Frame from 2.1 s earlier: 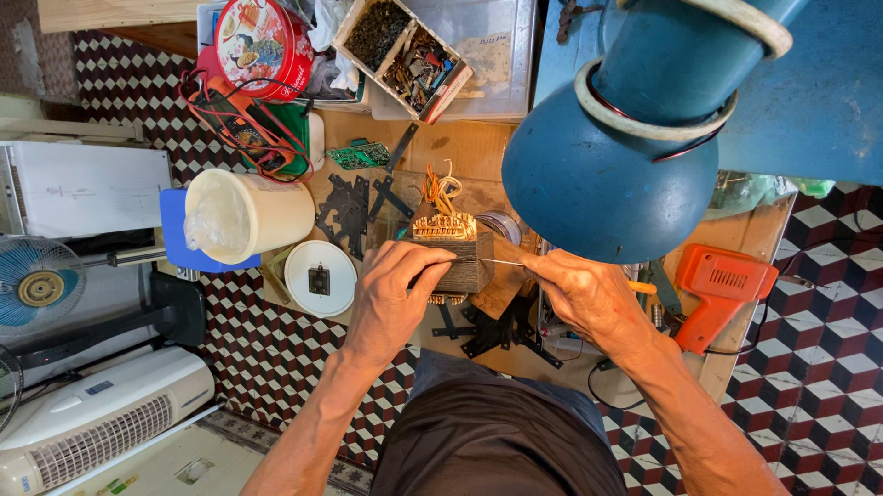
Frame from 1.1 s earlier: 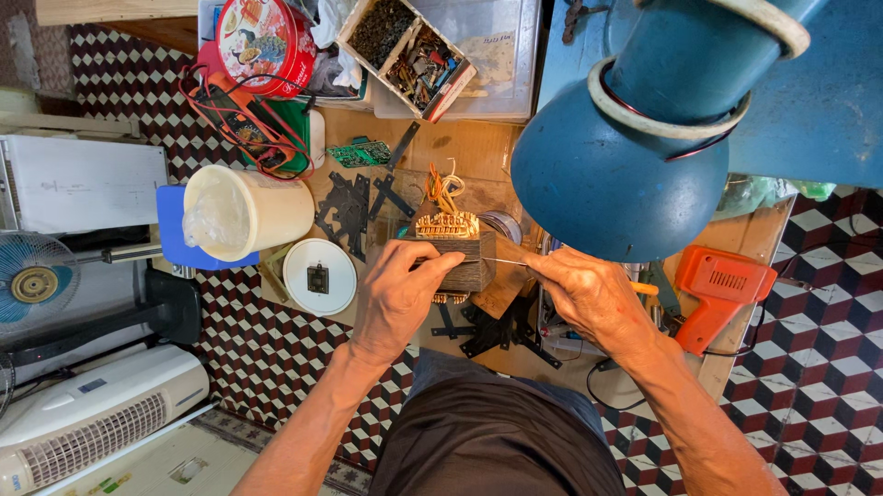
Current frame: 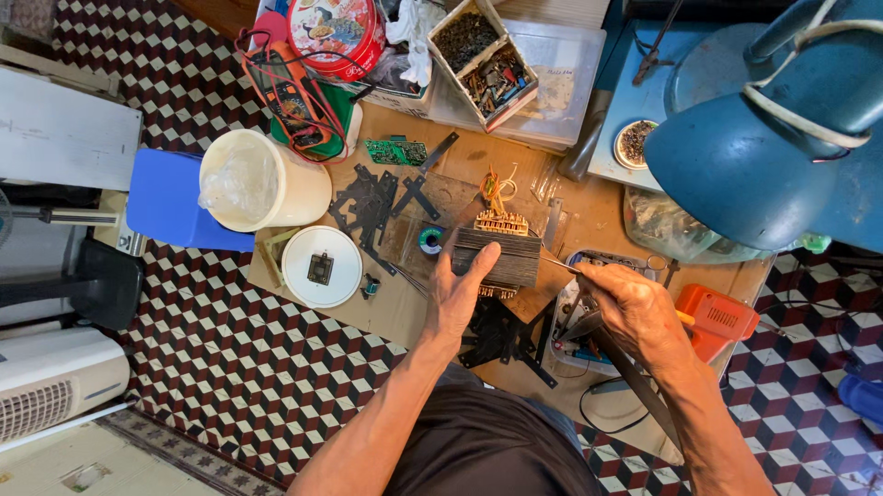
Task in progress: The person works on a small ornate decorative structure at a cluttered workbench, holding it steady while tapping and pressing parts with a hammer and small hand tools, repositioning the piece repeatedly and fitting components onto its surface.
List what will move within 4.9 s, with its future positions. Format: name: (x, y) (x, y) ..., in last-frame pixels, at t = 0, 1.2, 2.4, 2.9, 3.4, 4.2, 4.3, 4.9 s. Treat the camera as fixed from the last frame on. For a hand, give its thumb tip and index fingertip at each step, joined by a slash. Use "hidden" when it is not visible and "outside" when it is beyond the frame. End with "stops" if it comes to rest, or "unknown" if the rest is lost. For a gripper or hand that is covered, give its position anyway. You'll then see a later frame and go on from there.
knife with orange handle: (614, 289) hidden (601, 289) (594, 287) (588, 290) (569, 280) (572, 277) (577, 275)
thin dark metal strip: hidden (357, 188) (497, 252) (490, 256) (485, 260) (493, 263) stops
left hand: (492, 250)/(466, 227) (379, 185)/(370, 182) (493, 269)/(483, 262) (489, 275)/(480, 266) (486, 277)/(476, 264) (494, 277)/(487, 263) stops
right hand: (590, 285)/(579, 266) (574, 406)/(584, 388) (579, 291)/(572, 269) (569, 290)/(562, 266) (563, 292)/(557, 269) (569, 290)/(560, 269) (572, 288)/(565, 266) (575, 286)/(568, 265)

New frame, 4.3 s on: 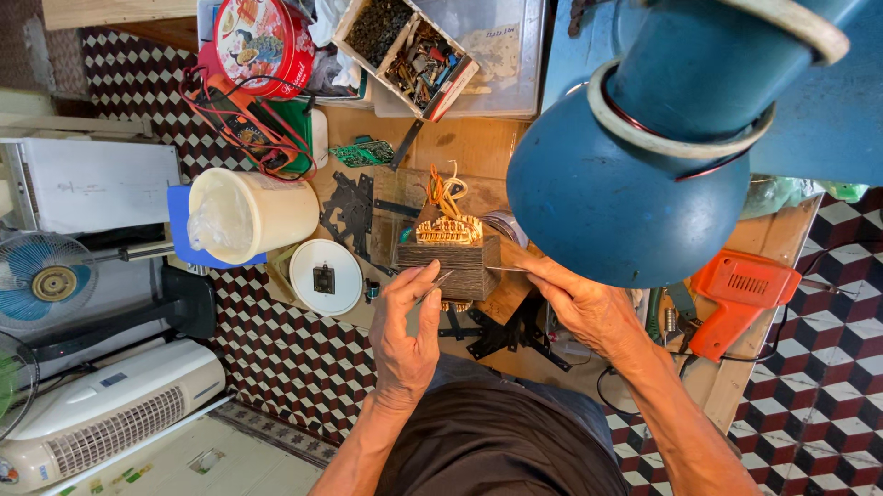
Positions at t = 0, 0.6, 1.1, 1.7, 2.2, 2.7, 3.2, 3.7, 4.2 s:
knife with orange handle: (535, 271) (540, 268) (541, 268) (544, 262) (580, 273) (583, 271) (583, 270) (585, 272) (592, 271)
left hand: (436, 295)/(427, 278) (433, 292)/(427, 276) (437, 293)/(429, 280) (440, 293)/(433, 273) (431, 283)/(429, 268) (428, 279)/(433, 262) (424, 276)/(428, 259) (422, 277)/(430, 251) (442, 279)/(410, 232)
right hand: (537, 283)/(524, 260) (540, 281)/(528, 258) (541, 281)/(530, 258) (548, 275)/(533, 254) (550, 278)/(536, 258) stops

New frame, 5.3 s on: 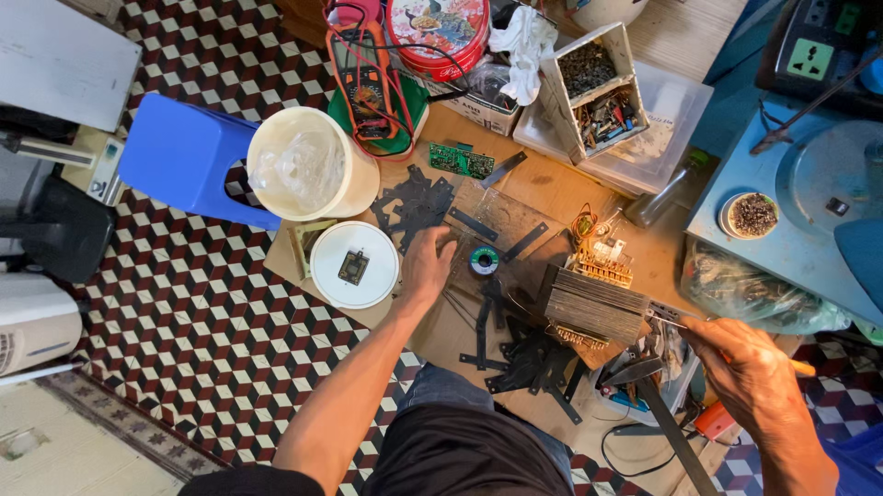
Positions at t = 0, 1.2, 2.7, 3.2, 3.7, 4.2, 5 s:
knife with orange handle: (731, 342) (695, 379) (636, 346) (648, 339) (662, 344) (659, 343) (701, 358)
thin dark metal strip: (473, 225) (573, 296) (554, 308) (556, 316) (553, 312) (556, 314) hidden
left hand: (461, 231)/(449, 212) (606, 323)/(617, 298) (605, 332)/(596, 321) (614, 334)/(614, 324) (594, 321)/(602, 308) (593, 322)/(608, 310) (574, 327)/(611, 312)
right hand: (692, 344)/(686, 320) (702, 385)/(697, 362) (663, 359)/(663, 345) (683, 355)/(693, 334) (680, 353)/(696, 331) (678, 358)/(703, 331) (703, 369)/(720, 344)

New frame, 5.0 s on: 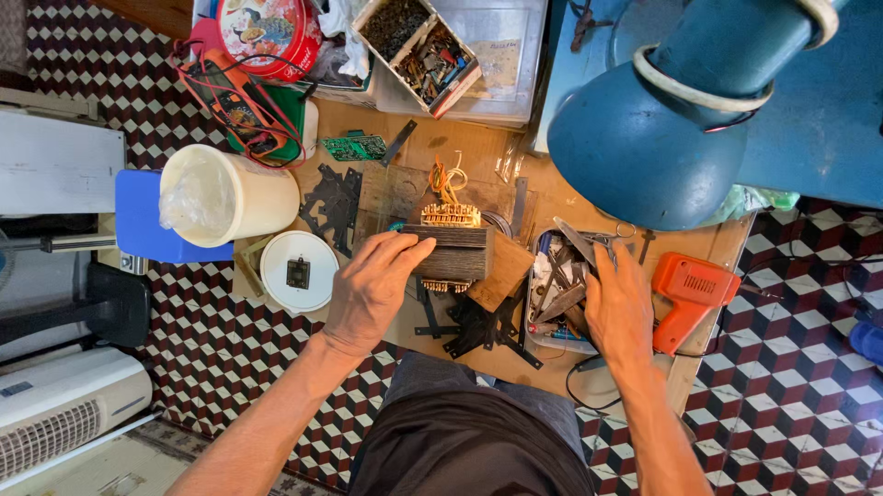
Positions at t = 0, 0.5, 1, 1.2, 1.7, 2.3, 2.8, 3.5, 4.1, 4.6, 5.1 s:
transformer with laminated core and orange wires: (448, 251) (448, 251) (431, 249) (423, 249) (419, 254) (428, 250) (441, 249) (431, 252) stops
hammer with dark wooden handle: (577, 303) (523, 353) (304, 334) (252, 327) (246, 340) (331, 345) (420, 382) (322, 428) (253, 326) (234, 322) (244, 321)
left hand: (403, 264)/(426, 239) (417, 296)/(372, 215) (389, 292)/(387, 221) (384, 293)/(374, 219) (379, 293)/(369, 220) (386, 295)/(373, 221) (401, 293)/(389, 227) (385, 303)/(377, 223) (249, 211)/(257, 171) (270, 215)/(280, 179) (274, 215)/(293, 182)
right hand: (585, 273)/(596, 243) (559, 329)/(581, 312) (425, 291)/(441, 259) (390, 288)/(402, 258) (384, 295)/(399, 267) (441, 297)/(463, 271) (512, 286)/(503, 276) (449, 349)/(466, 324) (335, 298)/(367, 283) (327, 292)/(359, 280) (329, 289)/(363, 276)

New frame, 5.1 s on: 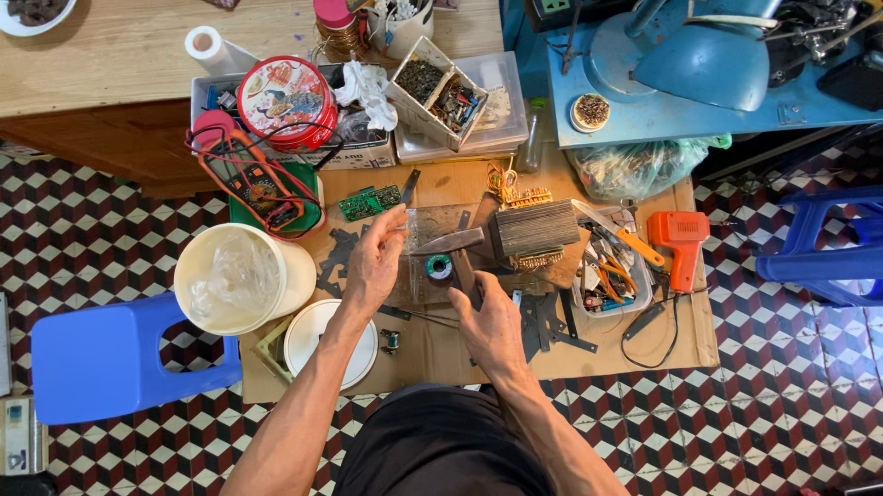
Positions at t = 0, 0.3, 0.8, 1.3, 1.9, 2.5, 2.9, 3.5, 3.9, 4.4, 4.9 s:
transformer with laminated core and orange wires: (535, 230) (535, 230) (540, 215) (546, 217) (552, 220) (549, 219) (543, 223) stops
hammer with dark wooden handle: (466, 281) (547, 350) (632, 275) (610, 293) (604, 288) (600, 273) (610, 295) (623, 260) (612, 274) (620, 287) (620, 287)
left hand: (402, 223)/(408, 193) (443, 202)/(436, 171) (570, 242)/(557, 188) (576, 240)/(564, 190) (578, 239)/(567, 190) (577, 238)/(566, 188) (575, 240)/(561, 191) (448, 263)/(434, 256) (356, 211)/(332, 224) (354, 213)/(342, 216) (360, 202)/(365, 203)
right hand: (455, 288)/(474, 272) (517, 343)/(534, 307) (638, 225)/(624, 224) (614, 252)/(599, 255) (612, 251)/(595, 249) (606, 235)/(588, 228) (613, 261)/(595, 253) (613, 258)/(624, 231) (607, 282)/(633, 250) (593, 312)/(625, 281) (645, 260)/(649, 249)

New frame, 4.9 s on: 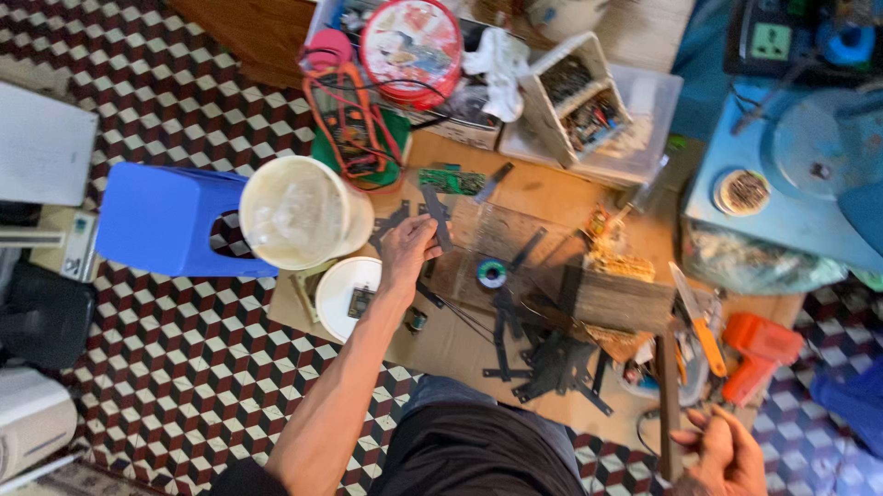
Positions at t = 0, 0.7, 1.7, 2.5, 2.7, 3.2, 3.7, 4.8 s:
thin dark metal strip: (433, 211) (626, 351) (646, 318) hidden hidden hidden hidden hidden
thin dark metal strip: (441, 229) (619, 347) (710, 354) (694, 352) (688, 347) (675, 334) hidden (657, 331)
left hand: (437, 210)/(441, 208) (630, 356)/(624, 347) (629, 320)/(638, 309) (617, 358)/(621, 307) (621, 371)/(619, 310) (624, 314)/(585, 291) (650, 315)/(597, 289) (643, 310)/(581, 292)
right hand: (720, 401)/(730, 387) (641, 385)/(625, 366) (719, 376)/(710, 360) (709, 366)/(695, 349) (702, 365)/(690, 345) (707, 359)/(708, 337) (694, 369)/(698, 348) (701, 353)/(704, 338)

